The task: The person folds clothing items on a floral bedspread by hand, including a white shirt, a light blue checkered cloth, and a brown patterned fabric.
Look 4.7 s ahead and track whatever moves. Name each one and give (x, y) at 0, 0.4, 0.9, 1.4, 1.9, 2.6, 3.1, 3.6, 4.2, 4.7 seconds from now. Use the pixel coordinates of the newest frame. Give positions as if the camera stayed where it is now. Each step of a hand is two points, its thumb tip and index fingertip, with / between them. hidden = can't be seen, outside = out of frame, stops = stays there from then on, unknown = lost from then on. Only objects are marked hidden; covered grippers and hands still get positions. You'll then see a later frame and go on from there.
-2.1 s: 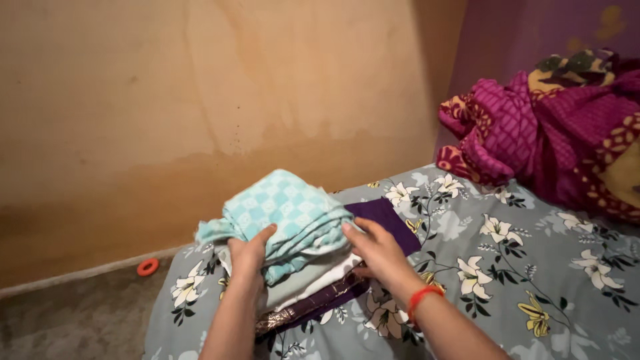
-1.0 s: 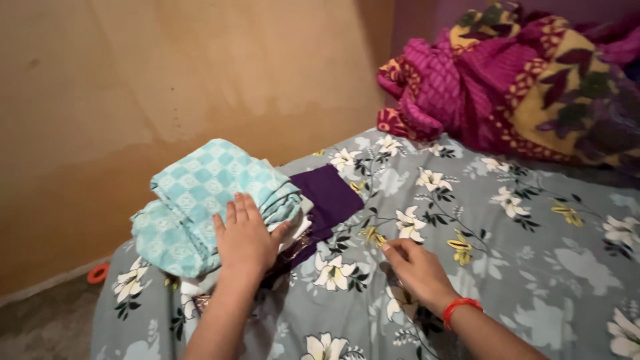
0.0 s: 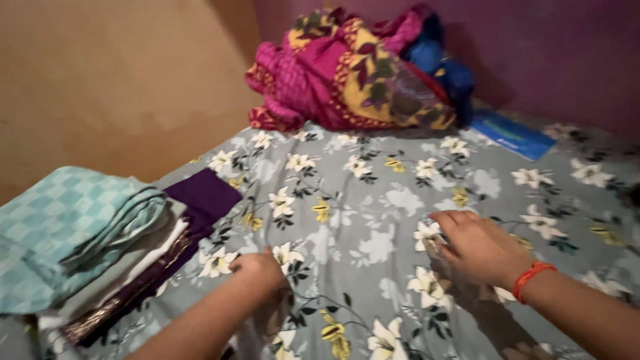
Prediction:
brown and pink rose-patterned fabric: hidden hidden hidden hidden hidden hidden outside (574, 94) (611, 199) (601, 153)
left hand: (267, 306)/(264, 249) (416, 253)/(425, 175) outside outside outside outside outside (580, 27)/(548, 24) outside outside
right hand: (440, 246)/(431, 216) (600, 261)/(580, 211) outside outside outside unknown

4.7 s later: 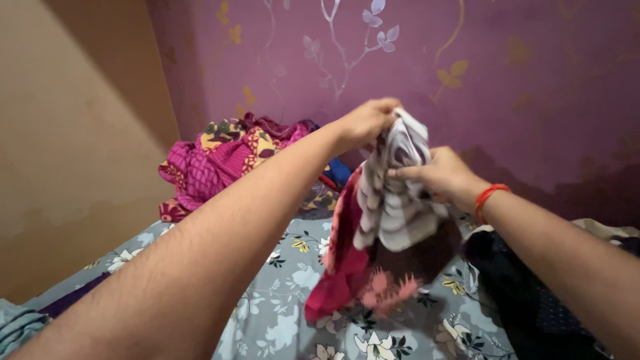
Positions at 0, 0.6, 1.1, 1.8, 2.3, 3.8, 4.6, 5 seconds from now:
brown and pink rose-patterned fabric: (392, 230) (375, 225) (378, 230) (378, 244) (355, 240) (371, 248) (368, 238) (364, 220)
left hand: (392, 118)/(401, 122) (360, 159)/(349, 127) (341, 101)/(339, 112) (324, 155)/(320, 138) (305, 157)/(292, 132) (383, 141)/(378, 153) (300, 118)/(296, 130) (273, 167)/(270, 145)
right hand: (396, 176)/(407, 177) (435, 168)/(444, 165) (451, 165)/(466, 175) (425, 201)/(446, 179) (468, 176)/(460, 163) (386, 170)/(407, 157) (485, 140)/(476, 148) (519, 146)/(510, 147)

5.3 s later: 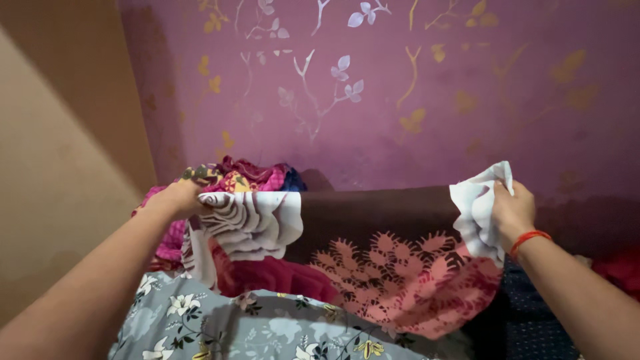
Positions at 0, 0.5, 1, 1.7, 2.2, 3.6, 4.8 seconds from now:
brown and pink rose-patterned fabric: (350, 255) (343, 271) (335, 310) (361, 281) (373, 264) (333, 255) (341, 234)
left hand: (210, 216)/(207, 204) (195, 189)/(195, 193) (286, 224)/(288, 228) (371, 193)/(368, 188) (314, 257)/(311, 248) (266, 168)/(258, 155) (256, 216)/(264, 212)
right hand: (497, 183)/(495, 180) (498, 196)/(495, 201) (423, 210)/(423, 218) (370, 199)/(362, 197) (387, 157)/(382, 161) (425, 209)/(424, 202) (407, 245)/(403, 235)

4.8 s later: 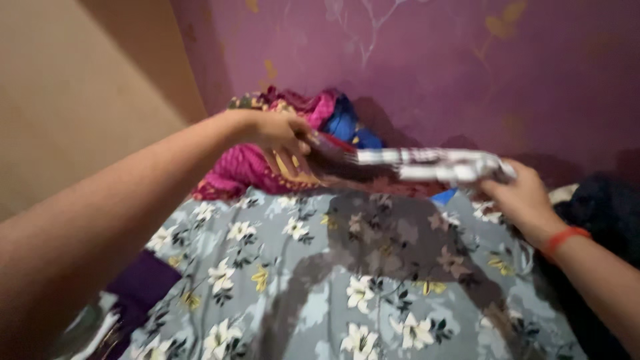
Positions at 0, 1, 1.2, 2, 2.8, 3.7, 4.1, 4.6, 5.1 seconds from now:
brown and pink rose-patterned fabric: (400, 170) (384, 295) (389, 295) (392, 294) (386, 303) (390, 305) (393, 306) (390, 320) (381, 339)
left hand: (304, 150)/(313, 146) (373, 296)/(368, 295) (377, 285)/(374, 264) (345, 318)/(335, 285) outside/(331, 344) outside/(331, 349) outside outside (290, 358)/(307, 347)
right hand: (482, 183)/(477, 172) (427, 301)/(417, 283) (381, 286)/(381, 268) (394, 319)/(413, 292) outside/(435, 348) outside outside outside outside

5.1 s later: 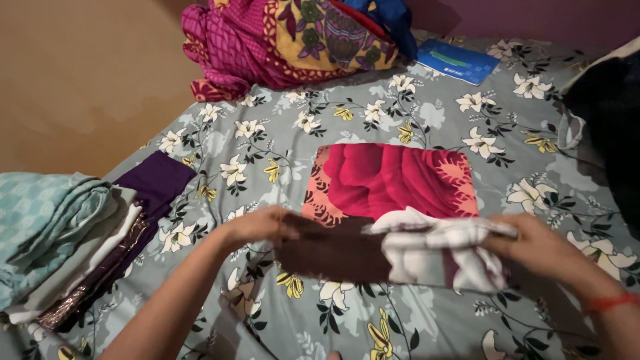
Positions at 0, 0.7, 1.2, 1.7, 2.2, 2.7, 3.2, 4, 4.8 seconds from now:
brown and pink rose-patterned fabric: (392, 220) (394, 185) (395, 181) (396, 185) (396, 183) (395, 186) (393, 186) (394, 240) (405, 232)
left hand: (298, 239)/(315, 230) (323, 150)/(321, 154) (372, 152)/(347, 128) (377, 183)/(368, 156) (355, 198)/(339, 167) (339, 228)/(330, 187) (320, 209)/(328, 189) (341, 262)/(349, 249) (369, 237)/(372, 206)
right hand: (478, 249)/(475, 244) (453, 142)/(461, 141) (413, 139)/(410, 124) (391, 166)/(399, 146) (422, 178)/(438, 155) (442, 228)/(454, 188) (459, 226)/(442, 198) (442, 269)/(438, 235) (398, 220)/(404, 193)

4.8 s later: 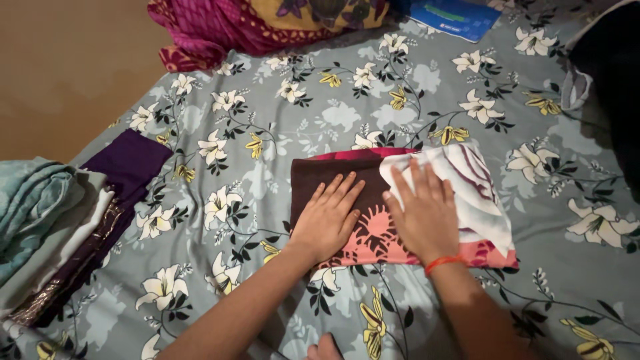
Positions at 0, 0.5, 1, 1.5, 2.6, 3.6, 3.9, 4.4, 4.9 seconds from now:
brown and pink rose-patterned fabric: (395, 208) (387, 211) (389, 213) (387, 213) (353, 210) (342, 208) (343, 211) (328, 210) (323, 207)
left hand: (357, 214)/(360, 181) (349, 223)/(351, 188) (365, 189)/(378, 183) (358, 194)/(386, 200) (318, 183)/(372, 193) (312, 195)/(316, 173) (329, 198)/(323, 180) (296, 209)/(277, 182) (331, 209)/(327, 184)
right hand: (388, 195)/(395, 166) (442, 210)/(464, 179) (487, 248)/(519, 226) (477, 230)/(479, 211) (399, 187)/(396, 175) (423, 193)/(408, 183) (421, 195)/(407, 184) (421, 194)/(407, 183) (334, 200)/(330, 170)

